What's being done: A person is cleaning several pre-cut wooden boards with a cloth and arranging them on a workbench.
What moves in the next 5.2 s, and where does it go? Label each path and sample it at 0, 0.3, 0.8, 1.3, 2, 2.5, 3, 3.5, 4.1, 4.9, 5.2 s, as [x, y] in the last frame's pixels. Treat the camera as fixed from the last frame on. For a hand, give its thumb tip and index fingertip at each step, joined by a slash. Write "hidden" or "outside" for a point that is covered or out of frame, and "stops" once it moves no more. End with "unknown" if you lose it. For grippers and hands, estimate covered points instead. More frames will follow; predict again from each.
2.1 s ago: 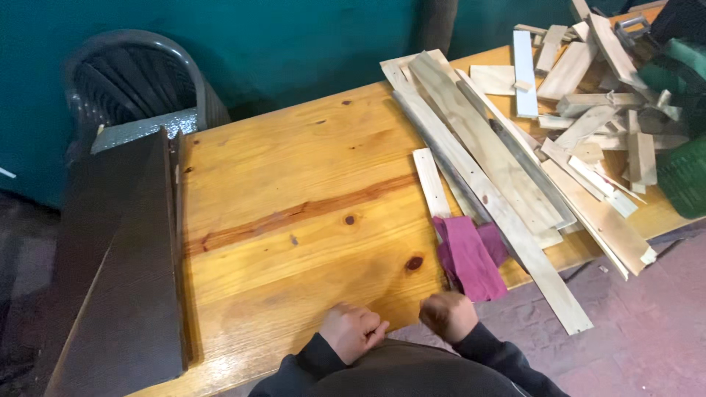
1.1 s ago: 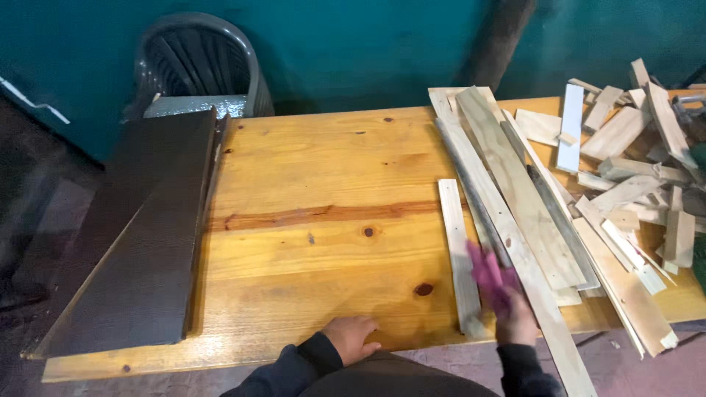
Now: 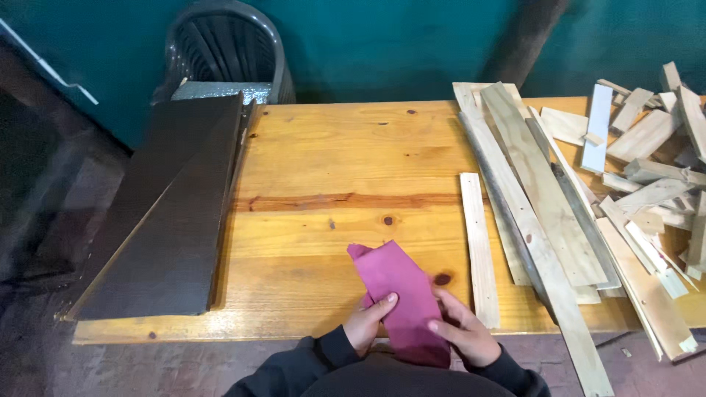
magenta cloth: [402, 302] [395, 306] [361, 276] [275, 257] [263, 221] [187, 179] [224, 161] [230, 147] [238, 129] [230, 136] [239, 125]
dark triangular board: [174, 240] [174, 240] [174, 240] [174, 240] [191, 236] [199, 239] [210, 234] [208, 214] [205, 205] stops
left hand: [393, 295]/[398, 284] [374, 294]/[386, 284] [325, 276]/[328, 262] [198, 226]/[212, 226] [218, 248]/[193, 211] [212, 249]/[203, 227] [216, 217]/[219, 200] [225, 209]/[226, 186] [218, 203]/[224, 179] stops
right hand: [428, 324]/[424, 290] [451, 319]/[417, 298] [413, 282]/[405, 271] [307, 260]/[302, 260] [272, 224]/[278, 220] [183, 194]/[210, 167] [211, 177]/[226, 152] [210, 162]/[231, 140] [222, 138]/[240, 116] [215, 146]/[230, 123] [221, 134]/[236, 113]

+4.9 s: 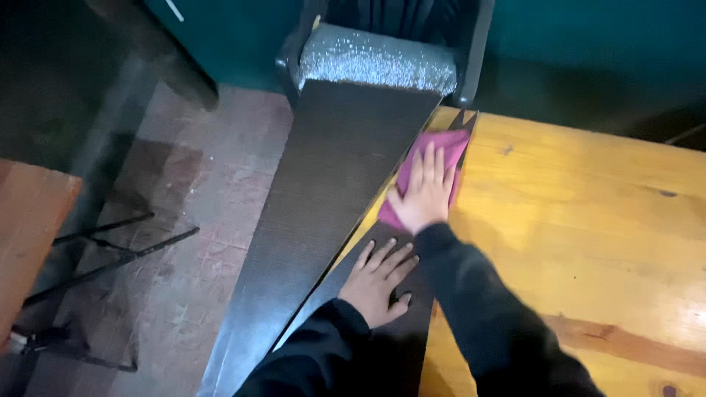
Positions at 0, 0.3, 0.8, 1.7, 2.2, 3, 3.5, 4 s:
magenta cloth: [426, 176] [438, 155] [416, 201] [417, 190] [411, 202] [407, 247] [391, 275] [382, 275]
dark triangular board: [384, 298] [384, 298] [384, 299] [382, 307] [380, 309] [372, 330] [370, 341] [365, 343]
left hand: [410, 296]/[417, 257] [407, 295]/[416, 259] [402, 288]/[406, 273] [393, 276]/[389, 255] [391, 274]/[387, 267] [379, 288]/[383, 281] [357, 345]/[363, 317] [352, 343]/[360, 318]
right hand: [393, 182]/[421, 146] [403, 162]/[429, 127] [386, 217]/[398, 179] [389, 210]/[394, 174] [392, 228]/[388, 190] [387, 274]/[383, 232] [391, 303]/[367, 265] [373, 302]/[357, 262]

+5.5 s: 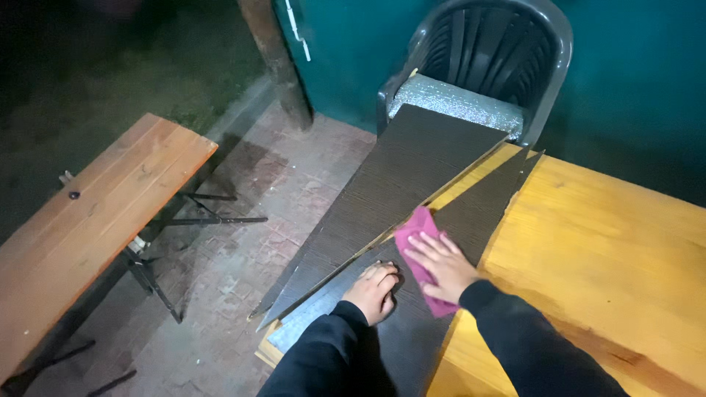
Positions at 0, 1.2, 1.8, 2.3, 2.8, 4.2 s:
magenta cloth: [426, 259] [433, 261] [430, 258] [418, 282] [402, 295] [377, 300]
dark triangular board: [417, 303] [402, 295] [409, 301] [410, 306] [403, 303] [403, 302]
left hand: [389, 296]/[399, 281] [370, 323]/[382, 294] [324, 245]/[303, 219] [330, 255]/[308, 229] [319, 307]/[306, 253] [312, 316]/[306, 265]
right hand: [420, 283]/[404, 247] [409, 271]/[420, 238] [409, 276]/[415, 240] [405, 301]/[401, 262] [387, 316]/[383, 274] [362, 321]/[364, 284]

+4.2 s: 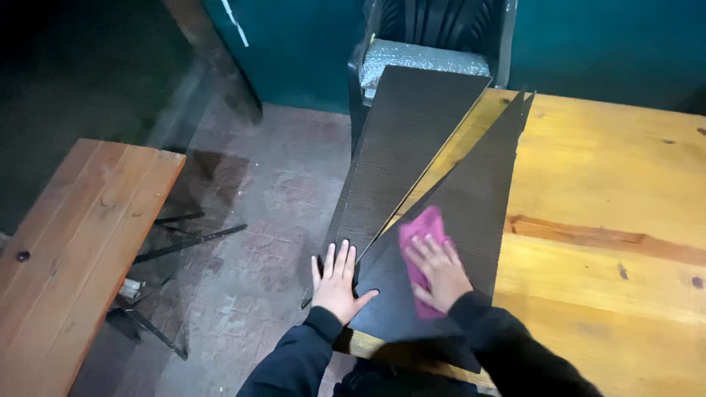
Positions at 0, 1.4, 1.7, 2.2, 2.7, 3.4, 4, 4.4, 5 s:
magenta cloth: [428, 259] [453, 259] [442, 289] [425, 296] [428, 301] [428, 311] [415, 314] [381, 313] [385, 326]
left hand: [377, 292]/[354, 247] [375, 292]/[352, 248] [376, 295]/[354, 248] [376, 294]/[353, 249] [379, 295]/[355, 251] [367, 300]/[356, 252] [356, 280]/[359, 256] [360, 287]/[358, 256] [359, 290]/[359, 256]
right hand: [420, 283]/[411, 249] [429, 275]/[433, 240] [434, 318]/[418, 282] [423, 329]/[405, 294] [421, 329]/[404, 294] [422, 341]/[407, 306] [407, 345]/[392, 312] [377, 351]/[359, 320] [390, 355]/[373, 329]

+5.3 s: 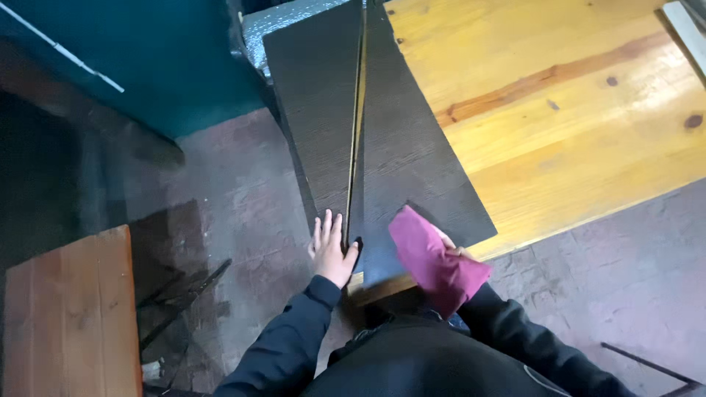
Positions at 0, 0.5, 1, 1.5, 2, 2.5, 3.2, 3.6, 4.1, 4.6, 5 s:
magenta cloth: [437, 259] [434, 259] [451, 269] [580, 199] outside outside stops
dark triangular board: [410, 171] [410, 171] [410, 171] [410, 171] [410, 171] [410, 171] [410, 171] [410, 171] [407, 170] [412, 176] [460, 153]
left hand: [354, 243]/[341, 216] [371, 272]/[381, 261] [430, 253]/[431, 245] [537, 198]/[531, 182] [569, 187]/[565, 186] [554, 181]/[559, 181] [488, 192]/[494, 190] [416, 212]/[422, 205] [386, 227]/[381, 210] [397, 219]/[387, 198] [440, 204]/[428, 184]
right hand: [414, 244]/[391, 240] [444, 268]/[421, 262] [474, 250]/[447, 246] [636, 214]/[594, 193] outside outside outside [545, 165]/[536, 158] [463, 201]/[459, 192] [471, 190]/[467, 183] [507, 173]/[498, 182]

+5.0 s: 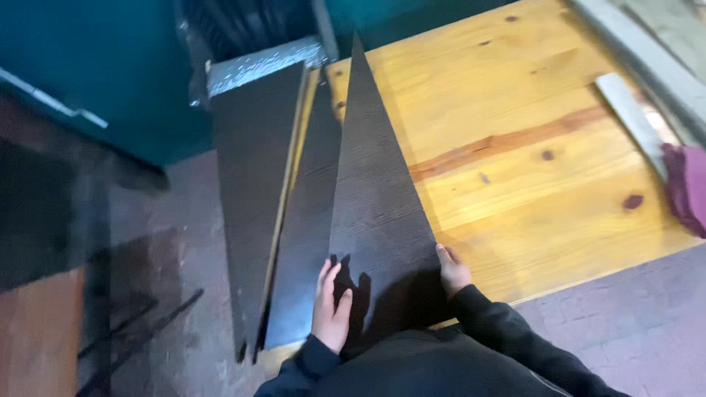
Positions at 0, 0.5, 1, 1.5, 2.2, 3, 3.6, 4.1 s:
magenta cloth: [688, 187] [688, 187] [688, 187] [688, 187] [700, 189] [674, 196] [581, 203] [455, 239]
dark triangular board: [381, 232] [497, 189] [552, 174] [544, 174] [546, 167] [558, 160] [564, 165] [564, 165]
left hand: [348, 290]/[341, 266] [481, 239]/[473, 221] [547, 211]/[536, 197] [547, 217]/[527, 198] [541, 225]/[530, 208] [567, 222]/[571, 197] [552, 224]/[535, 205] [443, 241]/[436, 222]
right hand: [440, 246]/[434, 252] [550, 202]/[539, 212] [598, 188]/[588, 202] [593, 189]/[596, 188] [649, 191]/[646, 183] [684, 210]/[678, 201] [588, 207]/[584, 187] [464, 236]/[458, 212]

